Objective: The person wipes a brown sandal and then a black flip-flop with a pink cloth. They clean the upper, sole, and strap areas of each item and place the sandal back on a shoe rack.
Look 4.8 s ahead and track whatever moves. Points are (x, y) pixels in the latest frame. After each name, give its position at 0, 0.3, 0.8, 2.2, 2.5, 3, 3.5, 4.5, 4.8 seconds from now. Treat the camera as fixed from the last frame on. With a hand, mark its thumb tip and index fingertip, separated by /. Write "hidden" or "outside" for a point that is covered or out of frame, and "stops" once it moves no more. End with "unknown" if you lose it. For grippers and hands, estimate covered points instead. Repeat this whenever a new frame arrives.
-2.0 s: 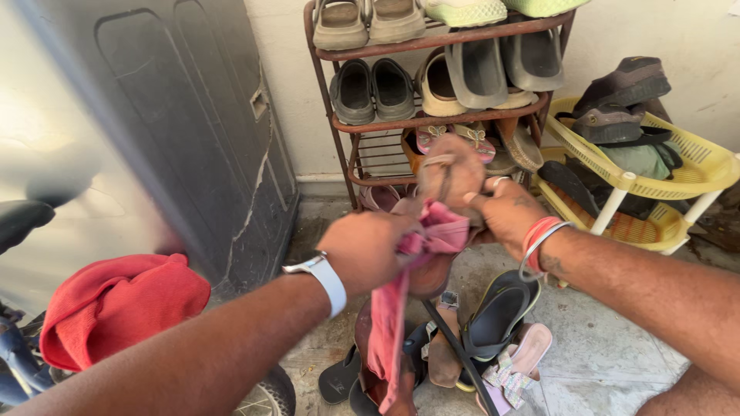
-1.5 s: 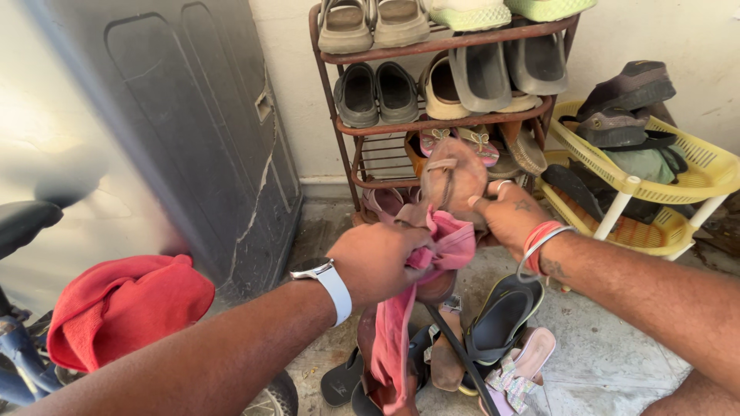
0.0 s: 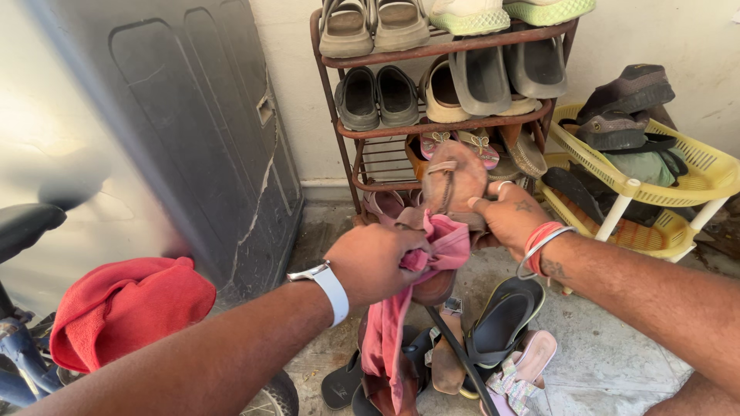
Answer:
brown leather sandal: (447, 215) (432, 227) (434, 229) (439, 226) (427, 235) (432, 235) (438, 226) (425, 274) (417, 272)
pink cloth: (402, 289) (391, 291) (394, 293) (400, 293) (391, 296) (393, 296) (393, 287) (371, 301) (366, 287)
left hand: (423, 272)/(425, 250) (406, 257)/(410, 222) (407, 261)/(412, 237) (414, 282)/(420, 261) (405, 265)/(408, 243) (406, 264)/(411, 240) (406, 262)/(411, 239) (393, 250)/(393, 233) (373, 232)/(375, 214)
right hand: (468, 197)/(464, 197) (456, 210)/(452, 208) (456, 212)/(450, 209) (462, 210)/(456, 206) (453, 219)/(449, 217) (455, 216)/(450, 218) (463, 206)/(456, 208) (434, 233)/(432, 220) (431, 231)/(426, 220)

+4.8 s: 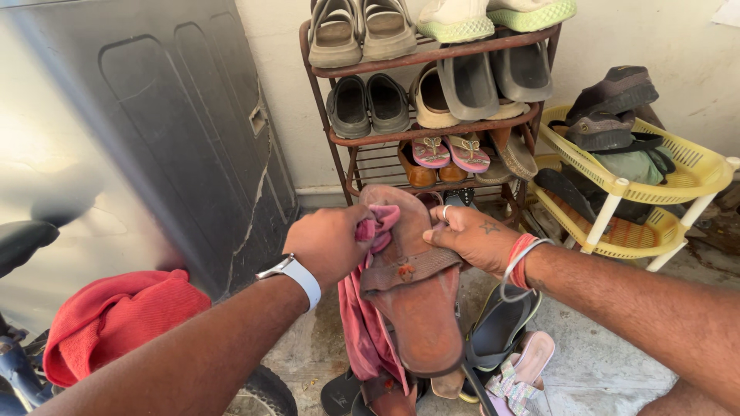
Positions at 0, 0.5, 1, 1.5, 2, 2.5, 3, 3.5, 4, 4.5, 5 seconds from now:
brown leather sandal: (412, 277) (416, 287) (417, 289) (416, 294) (415, 299) (416, 301) (417, 305) (436, 273) (442, 264) (442, 261) (450, 255)
pink cloth: (361, 295) (366, 312) (365, 314) (364, 313) (363, 312) (366, 312) (365, 314) (364, 315) stops
left hand: (366, 239)/(367, 222) (385, 262)/(383, 250) (386, 264)/(381, 253) (389, 268)/(381, 256) (389, 270)/(383, 259) (395, 269)/(391, 256) (383, 281)/(385, 272) (376, 288)/(374, 277) (362, 284)/(364, 276) (361, 284)/(362, 275) (366, 283)/(369, 275)
right hand: (423, 237)/(419, 226) (427, 246)/(429, 231) (428, 248)/(431, 228) (424, 254)/(429, 230) (420, 259)/(421, 237) (418, 263)/(413, 244) (417, 268)/(418, 243) (449, 242)/(450, 224) (457, 234)/(459, 217) (456, 233)/(459, 214) (460, 225)/(464, 213)

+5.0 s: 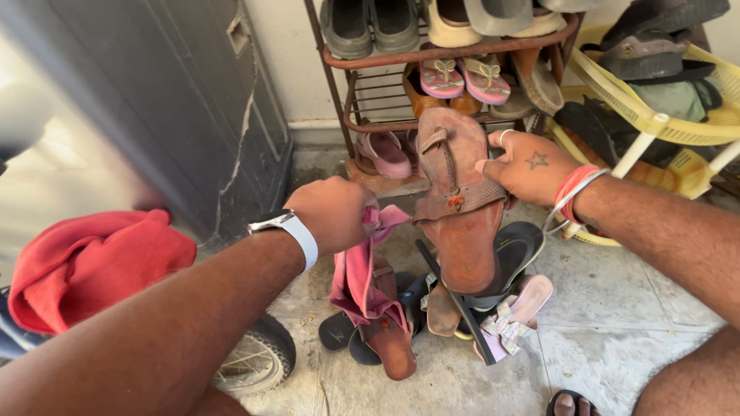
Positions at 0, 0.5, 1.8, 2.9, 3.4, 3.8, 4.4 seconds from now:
brown leather sandal: (460, 200) (527, 170) (479, 295) (467, 297) (458, 258) (466, 156) (450, 146)
brown leather sandal: (385, 322) (385, 322) (382, 300) (397, 324) (392, 316) (330, 188) (310, 159)
pink cloth: (361, 269) (441, 257) (434, 295) stops
left hand: (365, 230)/(369, 221) (458, 208)/(448, 198) (392, 331)/(375, 308) (411, 355)/(385, 336) (374, 315)/(364, 318) (341, 199)/(319, 180) (331, 168)/(323, 176)
right hand: (475, 166)/(480, 151) (552, 141)/(558, 147) (471, 265)/(475, 258) (462, 264)/(468, 254) (458, 225)/(462, 208) (490, 151)/(493, 158) (481, 152)/(473, 159)

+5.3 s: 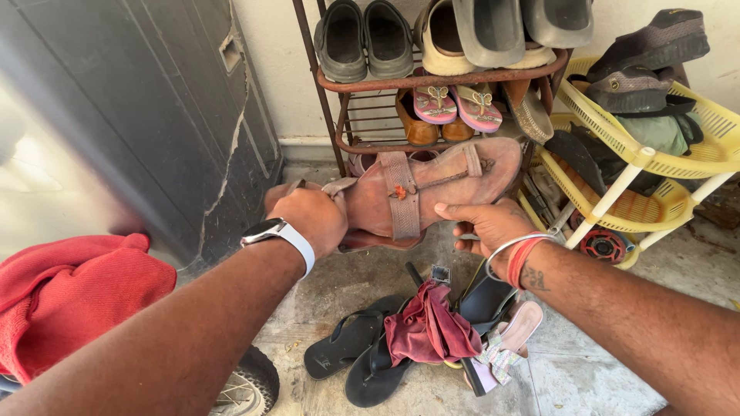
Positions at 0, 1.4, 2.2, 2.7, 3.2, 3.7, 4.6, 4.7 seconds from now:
brown leather sandal: (430, 188) (383, 269) (374, 238) (385, 227) (396, 176) (379, 157) (374, 166) (374, 163)
brown leather sandal: (335, 213) (350, 205) (326, 173) (348, 178) (373, 131) stops
left hand: (341, 194)/(324, 214) (341, 219)/(325, 225) (326, 198)/(307, 208) (334, 198)/(321, 208) (325, 201)/(316, 200) (358, 187)/(355, 205) (366, 193)/(367, 196) (367, 194)/(368, 196)
right hand: (441, 210)/(450, 211) (397, 285)/(401, 253) (394, 259)/(406, 231) (404, 248)/(414, 237) (414, 192)/(422, 190) (393, 170)/(396, 174) (389, 213)/(387, 202) (384, 220)/(379, 204)

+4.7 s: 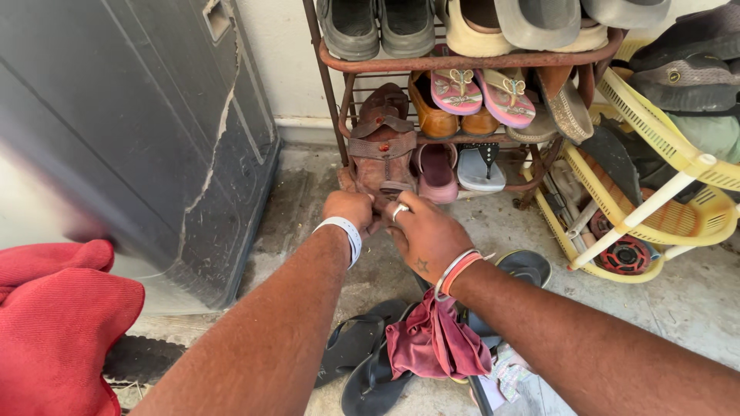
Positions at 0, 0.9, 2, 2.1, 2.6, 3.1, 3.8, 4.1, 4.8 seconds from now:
brown leather sandal: (383, 162) (383, 166) (381, 152) (379, 149) (377, 145) (373, 127) (365, 123) (361, 124) (369, 119)
brown leather sandal: (384, 120) (384, 118) (379, 114) (377, 113) (382, 109) (380, 100) (371, 99) (367, 95) (370, 92)
left hand: (372, 195)/(373, 196) (368, 216)/(377, 215) (369, 192)/(377, 195) (370, 187)/(380, 189) (380, 186)/(385, 189) (373, 157)/(379, 153) (358, 146)/(359, 151) (368, 178)/(348, 154) (384, 171)/(359, 135)
right hand: (393, 234)/(388, 215) (400, 255)/(400, 234) (404, 250)/(395, 203) (404, 246)/(394, 204) (395, 245)/(392, 224) (397, 230)/(398, 202) (394, 205)/(397, 165) (381, 201)/(370, 178) (402, 199)/(387, 171)

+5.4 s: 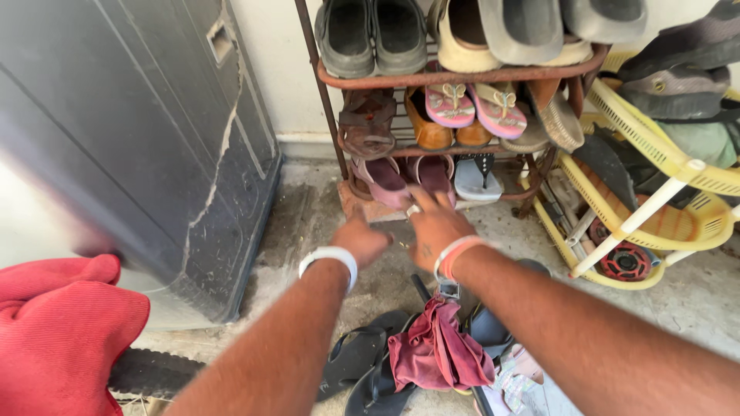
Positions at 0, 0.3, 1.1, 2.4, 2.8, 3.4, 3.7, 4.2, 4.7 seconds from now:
pink cloth: (438, 349) (438, 349) (438, 349) (402, 364) (385, 349) (392, 357) stops
black flip-flop with yellow-green trim: (499, 310) (499, 310) (499, 310) (499, 310) (499, 310) (486, 306) (489, 307) (489, 322) (471, 340)
left hand: (388, 239)/(350, 203) (382, 294)/(338, 273) (388, 330)/(353, 314) (391, 347)/(381, 341) (357, 310)/(347, 298) (370, 327)/(363, 320) (372, 326)/(365, 319) (372, 328)/(367, 320) (373, 332)/(369, 325)
right hand: (415, 251)/(410, 206) (440, 304)/(442, 279) (457, 307)/(455, 305) (441, 338)/(446, 343) (489, 355)/(493, 320) (490, 376)/(489, 342) (501, 367)/(502, 349) (511, 398)/(513, 385) (480, 372)/(497, 350)

